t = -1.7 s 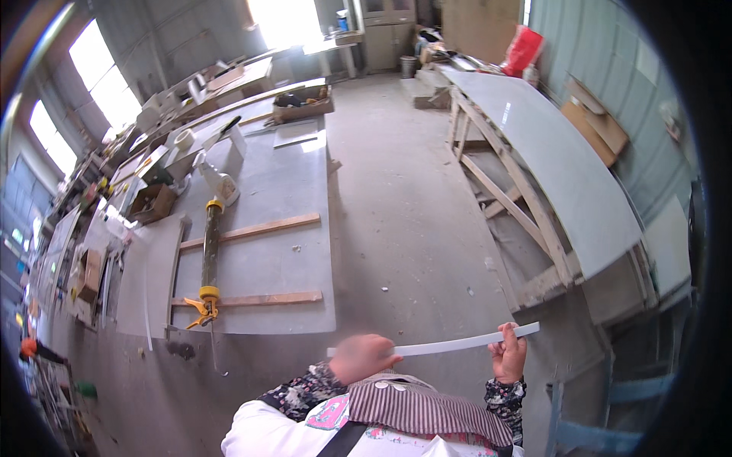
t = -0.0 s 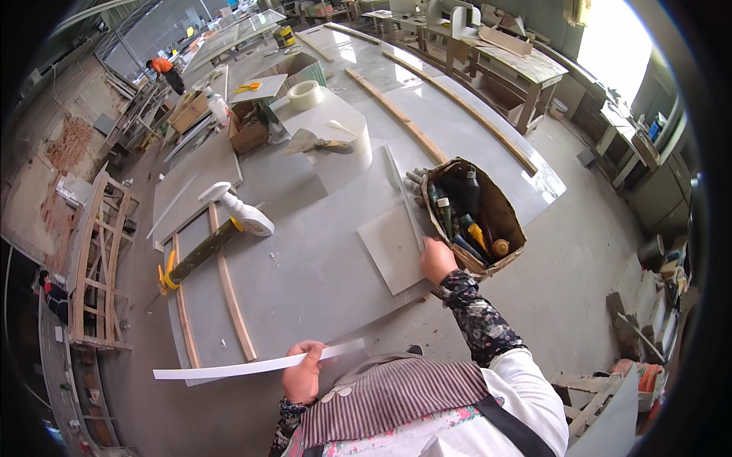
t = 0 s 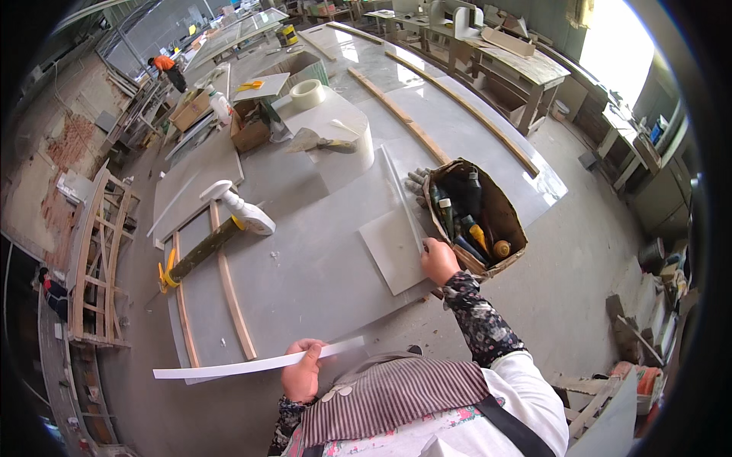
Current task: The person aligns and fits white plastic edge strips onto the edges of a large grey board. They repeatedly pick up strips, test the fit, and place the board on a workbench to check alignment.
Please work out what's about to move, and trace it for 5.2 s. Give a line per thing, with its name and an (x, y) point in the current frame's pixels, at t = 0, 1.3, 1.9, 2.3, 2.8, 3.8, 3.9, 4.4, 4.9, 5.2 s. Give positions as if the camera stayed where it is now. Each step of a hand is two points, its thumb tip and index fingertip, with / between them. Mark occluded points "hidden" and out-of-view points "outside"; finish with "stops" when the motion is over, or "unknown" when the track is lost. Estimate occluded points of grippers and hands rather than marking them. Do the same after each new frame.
white plastic edge strip: (261, 364) (242, 378) (233, 374) (224, 383) (224, 393) stops
white plastic edge strip: (405, 200) (341, 265) (342, 279) (341, 281) (331, 290) (330, 291) (332, 292) stops
left hand: (312, 345)/(315, 343) (259, 361)/(264, 357) (254, 355)/(260, 350) (242, 360)/(251, 356) (243, 370)/(247, 364) (244, 371)/(249, 365) (245, 371)/(249, 364) stops
right hand: (425, 253)/(425, 245) (335, 293)/(327, 298) (331, 319)/(327, 312) (316, 321)/(310, 312) (305, 326)/(301, 319) stops

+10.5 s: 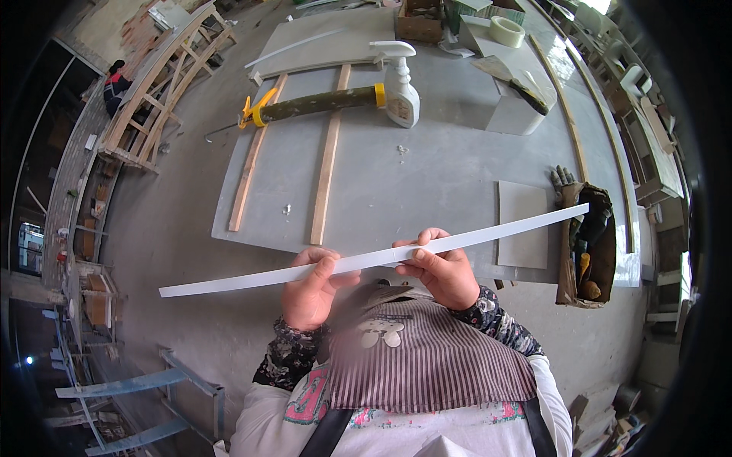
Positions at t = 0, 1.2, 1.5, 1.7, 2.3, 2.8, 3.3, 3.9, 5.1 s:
white plastic edge strip: (278, 275) (288, 267) (287, 264) (278, 264) (258, 268) (269, 247) (275, 201) (302, 186) (215, 313)
white plastic edge strip: hidden (501, 225) (502, 227) (491, 230) (534, 221) (368, 154) (454, 186) (446, 195) (446, 195)
left hand: (327, 260)/(333, 257) (313, 253)/(319, 250) (315, 251)/(323, 249) (318, 251)/(326, 249) (332, 260)/(328, 258) (338, 252)/(339, 253) (317, 242)/(315, 231) (310, 239)/(312, 238) (283, 318)/(288, 316)

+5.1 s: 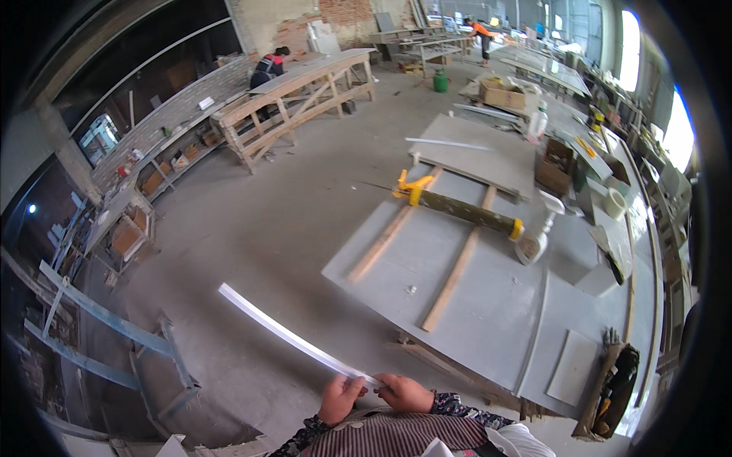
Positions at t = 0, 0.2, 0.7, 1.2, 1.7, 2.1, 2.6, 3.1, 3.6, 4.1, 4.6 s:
white plastic edge strip: (295, 342) (266, 323) (306, 207) (405, 180) (463, 196) (466, 201) stops
white plastic edge strip: (450, 143) (450, 143) (450, 143) (450, 143) (450, 143) (450, 143) (449, 149) (408, 135) (426, 146) stops
left hand: (361, 377)/(362, 377) (329, 366)/(331, 361) (244, 327)/(248, 328) (245, 255)/(248, 256) (276, 199)/(279, 201) (306, 162)/(307, 165) (355, 142)/(356, 145) (403, 135)/(411, 142) (433, 141)/(436, 149) (438, 144)/(438, 150) (439, 144)/(438, 150)
right hand: (381, 393)/(375, 381) (343, 369)/(338, 360) (321, 276)/(325, 275) (389, 197)/(388, 202) (447, 196)/(447, 206) (424, 180)/(438, 186) (422, 161)/(420, 163) (385, 168)/(385, 171) (402, 183)/(404, 180) (410, 179)/(411, 181) (412, 181)/(412, 184)

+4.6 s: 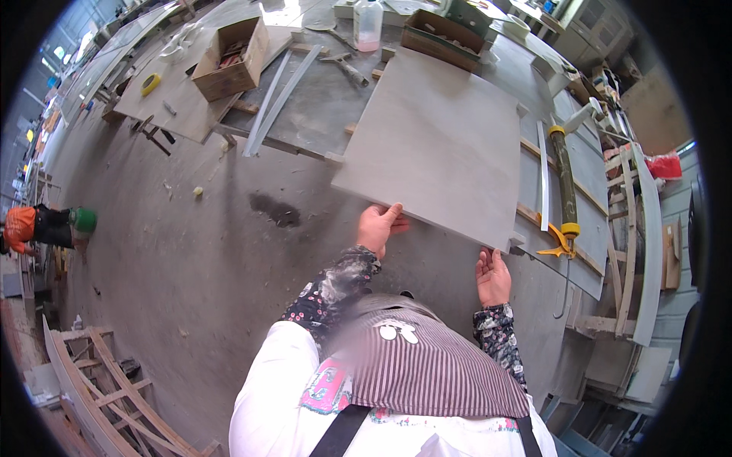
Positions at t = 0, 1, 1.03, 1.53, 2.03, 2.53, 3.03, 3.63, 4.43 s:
left hand: (399, 204)/(399, 209) (383, 207)/(387, 208) (383, 207)/(387, 208) (386, 208)/(388, 209) (403, 214)/(402, 216) (401, 213)/(401, 217) (411, 218)/(411, 223) (403, 206)/(403, 214) (393, 204)/(394, 211)
right hand: (498, 251)/(492, 251) (497, 253)/(492, 252) (496, 254)/(493, 252) (493, 253)/(496, 250) (491, 255)/(496, 250) (490, 255)/(497, 249) (468, 233)/(458, 234) (458, 232)/(448, 232) (513, 238)/(507, 242)

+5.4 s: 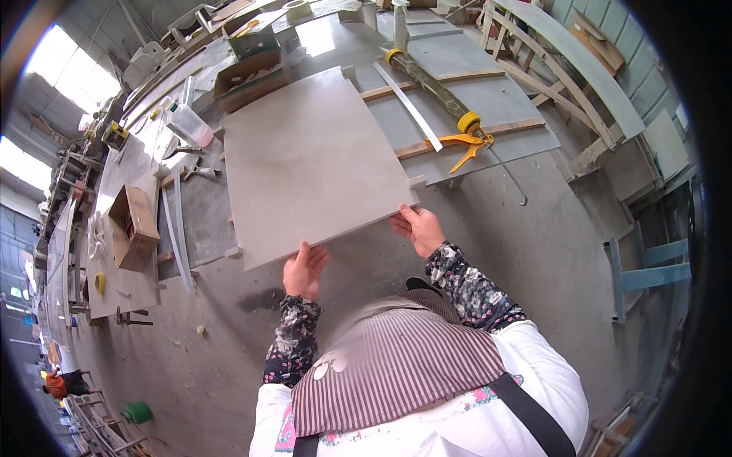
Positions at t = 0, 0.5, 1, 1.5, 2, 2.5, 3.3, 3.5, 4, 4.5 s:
white plastic edge strip: (333, 239) (331, 241) (331, 240) (328, 244) (332, 252) (331, 254) (349, 246) (348, 246) (346, 243) (338, 236)
left hand: (302, 243)/(310, 245) (300, 244)/(307, 246) (307, 248)/(314, 247) (336, 241)/(341, 238) (338, 249)/(343, 244) (340, 254)/(341, 229) (369, 242)/(371, 221) (370, 241)/(371, 223) (367, 240)/(366, 219) (359, 231)/(357, 209)
right hand: (403, 204)/(399, 210) (403, 203)/(396, 210) (408, 202)/(402, 209) (398, 219)/(397, 228) (376, 121)/(373, 123) (318, 75)/(318, 65) (325, 67)/(337, 61) (325, 66)/(338, 60) (325, 67)/(337, 57) (332, 61)/(329, 58)

